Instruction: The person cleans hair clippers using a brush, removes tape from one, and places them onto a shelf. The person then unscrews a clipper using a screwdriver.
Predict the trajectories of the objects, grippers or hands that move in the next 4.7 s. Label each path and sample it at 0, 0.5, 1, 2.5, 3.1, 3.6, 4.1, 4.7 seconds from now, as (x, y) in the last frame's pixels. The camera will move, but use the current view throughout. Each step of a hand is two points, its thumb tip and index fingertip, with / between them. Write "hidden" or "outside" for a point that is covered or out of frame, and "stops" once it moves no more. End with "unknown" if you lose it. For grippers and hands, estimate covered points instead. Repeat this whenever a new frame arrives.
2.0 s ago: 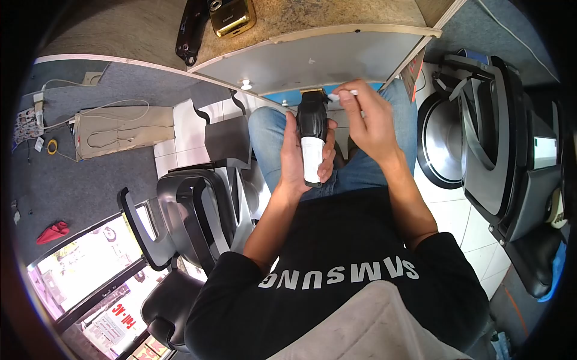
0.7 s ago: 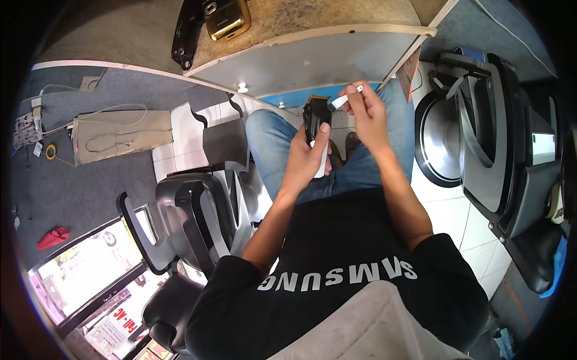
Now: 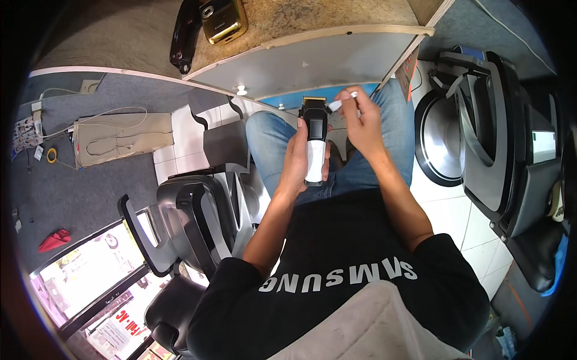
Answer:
black and white hair clipper: (315, 139) (315, 141) (322, 129) (321, 129) (327, 131) (327, 135) (325, 130) (322, 129)
small white cleaning brush: (341, 102) (342, 100) (338, 100) (353, 95) (357, 89) (337, 109) (353, 114) (339, 125)
left hand: (296, 118)/(332, 130) (299, 119)/(330, 131) (339, 134)/(323, 133) (338, 134)/(312, 119) (338, 139)/(315, 118) (336, 141)/(318, 122) (338, 135)/(327, 129) (337, 135)/(316, 127)
right hand: (342, 95)/(337, 99) (343, 93)/(341, 97) (338, 95)/(337, 97) (351, 95)/(350, 95) (356, 82)/(358, 87) (336, 105)/(340, 108) (351, 116)/(344, 109) (339, 127)/(333, 114)

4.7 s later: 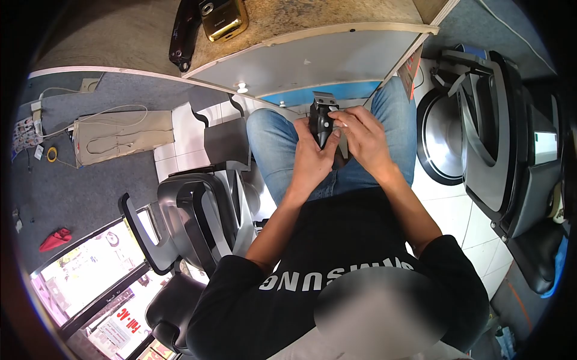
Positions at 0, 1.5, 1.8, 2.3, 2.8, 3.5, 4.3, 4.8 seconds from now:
black and white hair clipper: (323, 127) (317, 127) (317, 126) (320, 128) (320, 136) stops
small white cleaning brush: (340, 123) (333, 121) (339, 115) (360, 96) (342, 112) (355, 93) (346, 96) (357, 101)
left hand: (339, 133)/(317, 125) (331, 130)/(312, 121) (332, 131)/(311, 123) (331, 123)/(320, 123) (305, 119)/(332, 128) (306, 122)/(344, 129) (305, 123)/(339, 129) (308, 123)/(330, 129)
right hand: (340, 125)/(334, 112) (332, 122)/(328, 113) (335, 116)/(333, 109) (360, 93)/(353, 93) (346, 111)/(340, 111) (358, 88)/(352, 87) (347, 96)/(344, 96) (356, 100)/(352, 102)

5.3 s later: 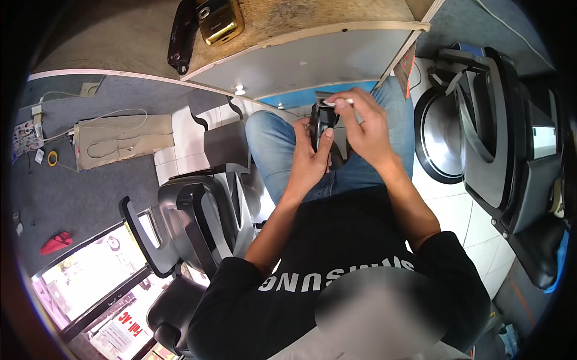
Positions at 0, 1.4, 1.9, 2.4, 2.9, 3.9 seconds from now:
small white cleaning brush: (337, 103) (356, 90) (343, 97) (367, 81) (340, 111) (353, 106)
left hand: (332, 130)/(318, 123) (332, 130)/(320, 118) (335, 133)/(321, 119) (340, 134)/(324, 119) (340, 132)/(321, 116) (332, 124)/(331, 126)
right hand: (343, 98)/(338, 101) (356, 83)/(351, 89) (343, 91)/(336, 97) (364, 76)/(358, 80) (340, 107)/(334, 113) (342, 106)/(340, 103)

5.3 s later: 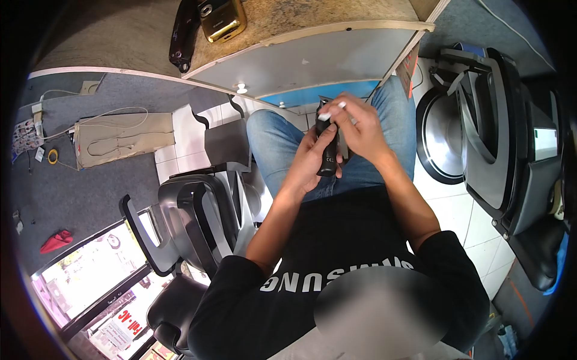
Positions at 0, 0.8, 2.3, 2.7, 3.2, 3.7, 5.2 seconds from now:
black and white hair clipper: (328, 138) (328, 126) (321, 122) (328, 124) (327, 123) (329, 123) (326, 131)
small white cleaning brush: (332, 112) (342, 101) (351, 104) (357, 97) (344, 102) (364, 87) (362, 89)
left hand: (333, 124)/(337, 131) (345, 135)/(328, 124) (340, 131)/(324, 121) (342, 133)/(321, 121) (342, 132)/(317, 118) (343, 132)/(322, 124) (301, 115)/(333, 127)
right hand: (331, 109)/(327, 110) (338, 98)/(340, 98) (352, 100)/(346, 100) (355, 95)/(351, 96) (347, 96)/(345, 95) (357, 85)/(357, 86) (365, 83)/(357, 88)

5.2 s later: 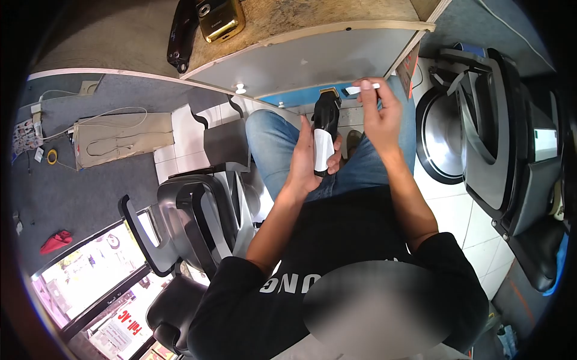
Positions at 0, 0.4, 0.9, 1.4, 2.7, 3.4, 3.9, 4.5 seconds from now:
black and white hair clipper: (325, 131) (320, 128) (324, 126) (335, 130) (353, 119) (351, 121) (352, 122) (359, 119)
small white cleaning brush: (361, 89) (362, 99) (351, 106) hidden hidden hidden hidden hidden
left hand: (299, 116)/(332, 127) (296, 115)/(334, 122) (305, 112)/(337, 127) (316, 114)/(347, 139) (337, 133)/(332, 130) (341, 134)/(336, 133) (343, 134)/(340, 135) (347, 132)/(345, 145)
right hand: (364, 83)/(356, 88) (361, 92)/(355, 96) (346, 100)/(337, 115) (344, 100)/(326, 119) (339, 105)/(358, 97) (346, 101)/(354, 97) (344, 103)/(358, 95) (363, 97)/(361, 95)

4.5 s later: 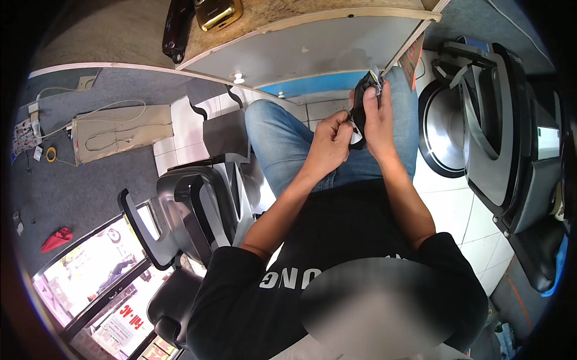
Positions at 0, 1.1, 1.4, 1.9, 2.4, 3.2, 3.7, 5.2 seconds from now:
black and white hair clipper: (362, 109) (364, 101) (360, 100) (364, 99) (369, 100) (370, 101) (372, 101) (389, 106)
left hand: (349, 123)/(347, 136) (354, 109)/(348, 129) (347, 109)/(342, 130) (348, 111)/(343, 133) (350, 115)/(346, 135) (361, 106)/(352, 123) (349, 97)/(352, 122) (358, 117)/(350, 134)
right hand: (366, 87)/(363, 85) (366, 80)/(350, 74) (347, 83)/(345, 77) (357, 79)/(348, 75) (368, 78)/(355, 72) (365, 81)/(357, 74) (372, 78)/(362, 70) (412, 78)/(393, 69)

